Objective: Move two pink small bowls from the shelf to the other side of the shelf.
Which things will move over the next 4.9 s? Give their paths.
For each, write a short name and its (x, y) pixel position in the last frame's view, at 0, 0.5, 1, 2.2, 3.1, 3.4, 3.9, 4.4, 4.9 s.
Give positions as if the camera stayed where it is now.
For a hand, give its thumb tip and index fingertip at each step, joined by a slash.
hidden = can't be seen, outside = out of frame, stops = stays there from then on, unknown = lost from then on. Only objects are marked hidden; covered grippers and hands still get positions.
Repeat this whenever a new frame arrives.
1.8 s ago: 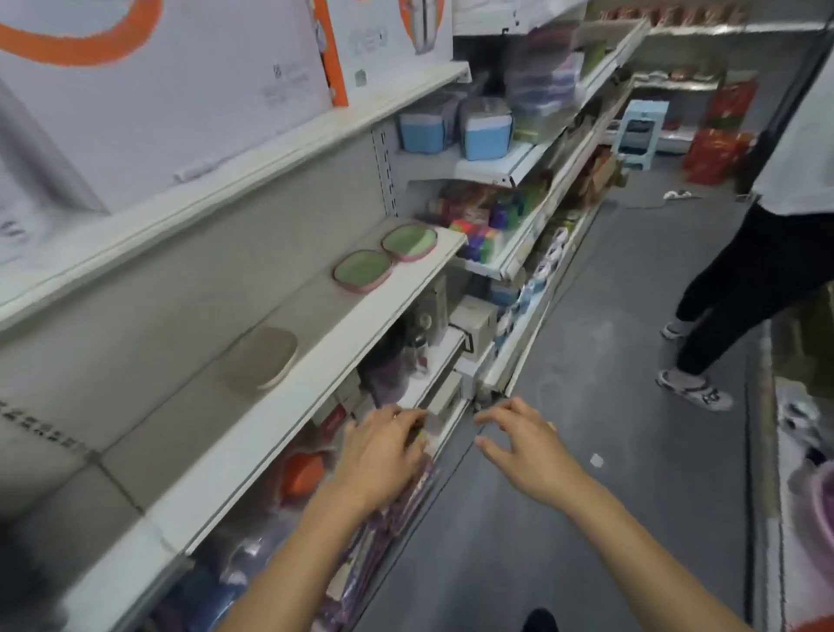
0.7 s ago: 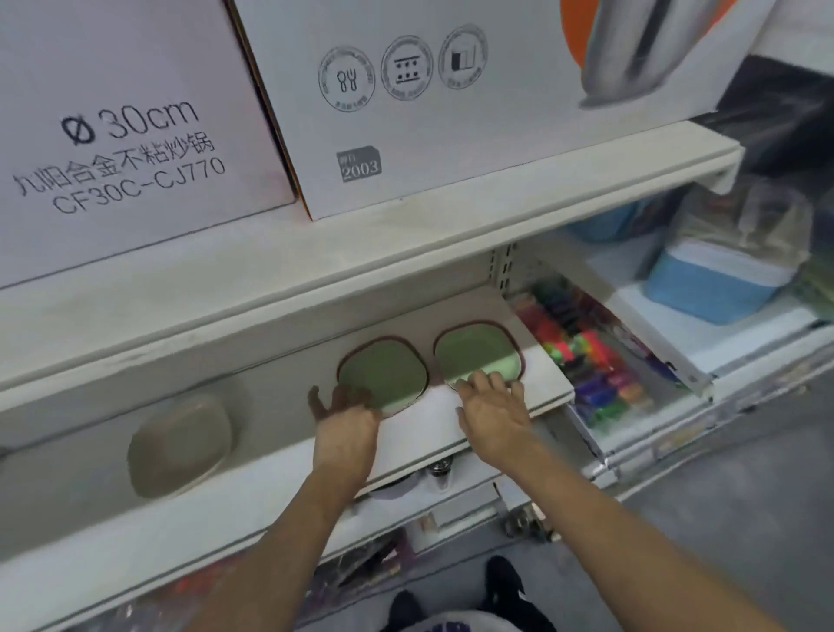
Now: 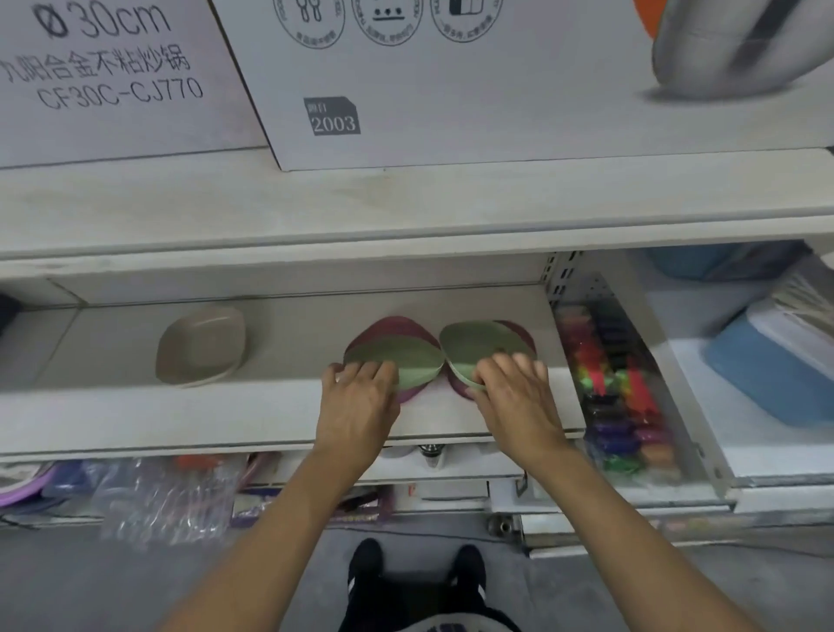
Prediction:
light green small bowl: (395, 362) (215, 414) outside hidden hidden hidden hidden hidden hidden
light green small bowl: (486, 353) (319, 395) outside hidden hidden hidden hidden hidden hidden
left hand: (379, 407)/(382, 394) (229, 463)/(240, 447) outside unknown
right hand: (479, 392)/(485, 389) (322, 430)/(324, 424) outside outside unknown

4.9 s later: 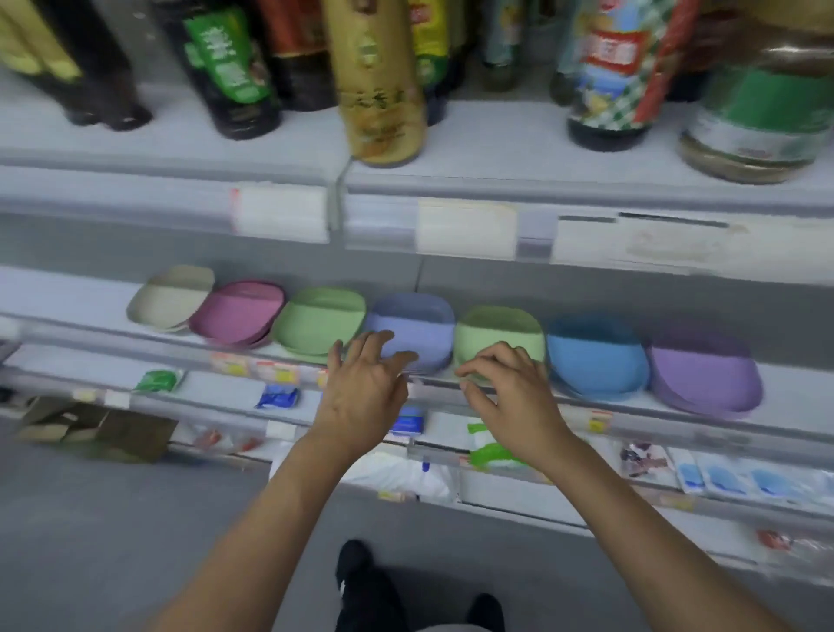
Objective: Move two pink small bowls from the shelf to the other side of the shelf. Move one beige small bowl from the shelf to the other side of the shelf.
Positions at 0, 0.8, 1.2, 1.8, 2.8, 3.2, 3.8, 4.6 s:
left hand: (396, 383)/(408, 361) outside outside outside outside outside outside outside
right hand: (467, 381)/(461, 377) outside outside outside outside outside outside outside

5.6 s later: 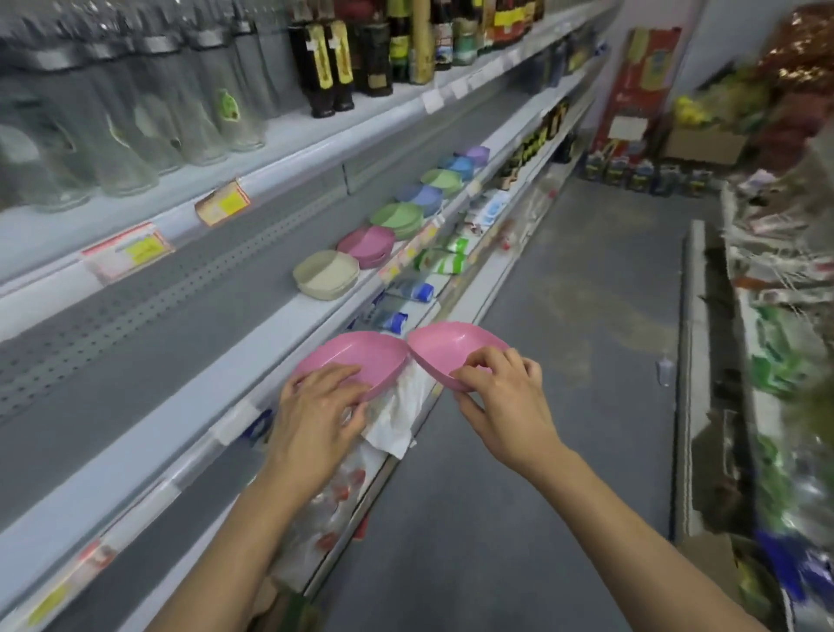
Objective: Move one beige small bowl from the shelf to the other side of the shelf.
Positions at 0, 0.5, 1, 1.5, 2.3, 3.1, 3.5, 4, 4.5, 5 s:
pink small bowl: (351, 364) (348, 234) (330, 232) (366, 241) stops
pink small bowl: (456, 353) (418, 219) (372, 224) hidden hidden hidden hidden hidden hidden hidden
left hand: (362, 406)/(366, 403) (355, 250)/(352, 255) (354, 240)/(352, 245) (375, 267)/(372, 263) (433, 227)/(436, 231) outside unknown
right hand: (462, 393)/(458, 384) (428, 249)/(424, 244) (383, 257)/(377, 249) (407, 221)/(404, 226) (455, 227)/(454, 225) unknown

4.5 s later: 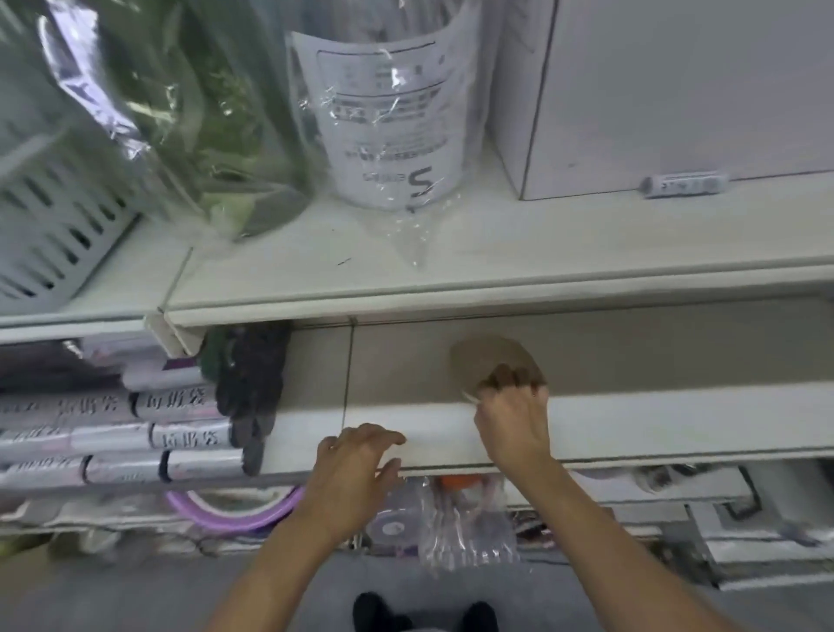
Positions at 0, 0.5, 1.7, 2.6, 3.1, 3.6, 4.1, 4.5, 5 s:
beige small bowl: (494, 367) (172, 454) hidden hidden hidden hidden hidden hidden hidden
left hand: (396, 454)/(404, 433) (23, 584)/(48, 536) unknown
right hand: (493, 417)/(483, 407) (190, 504)/(195, 501) unknown

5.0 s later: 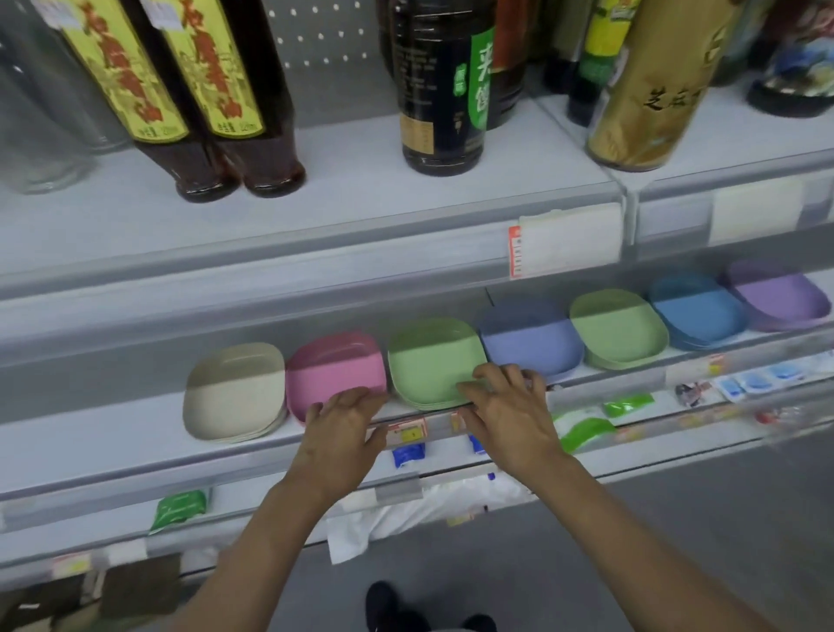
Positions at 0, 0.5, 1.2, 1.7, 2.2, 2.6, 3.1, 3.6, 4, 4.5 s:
beige small bowl: (235, 391) (242, 393) (248, 398) (250, 401) (229, 391) stops
periwinkle small bowl: (532, 340) (532, 340) (532, 340) (532, 340) (532, 340) (522, 344) stops
blue small bowl: (696, 309) (696, 309) (696, 309) (696, 309) (696, 309) (696, 309) (696, 309) (696, 309) (685, 311) (669, 314)
left hand: (382, 426)/(389, 397) (254, 450)/(257, 420) (225, 473)/(240, 450) (232, 472)/(245, 448) (425, 419)/(435, 385) (431, 446)/(453, 410) (457, 423)/(456, 385) (614, 395)/(626, 362) (613, 409)/(624, 371) (605, 399)/(610, 372)
right hand: (470, 410)/(467, 399) (358, 442)/(339, 423) (356, 443)/(333, 426) (328, 438)/(334, 418) (528, 389)/(513, 363) (566, 415)/(527, 392) (531, 393)/(528, 369) (739, 369)/(712, 338) (733, 372)/(698, 353) (694, 373)/(679, 351)

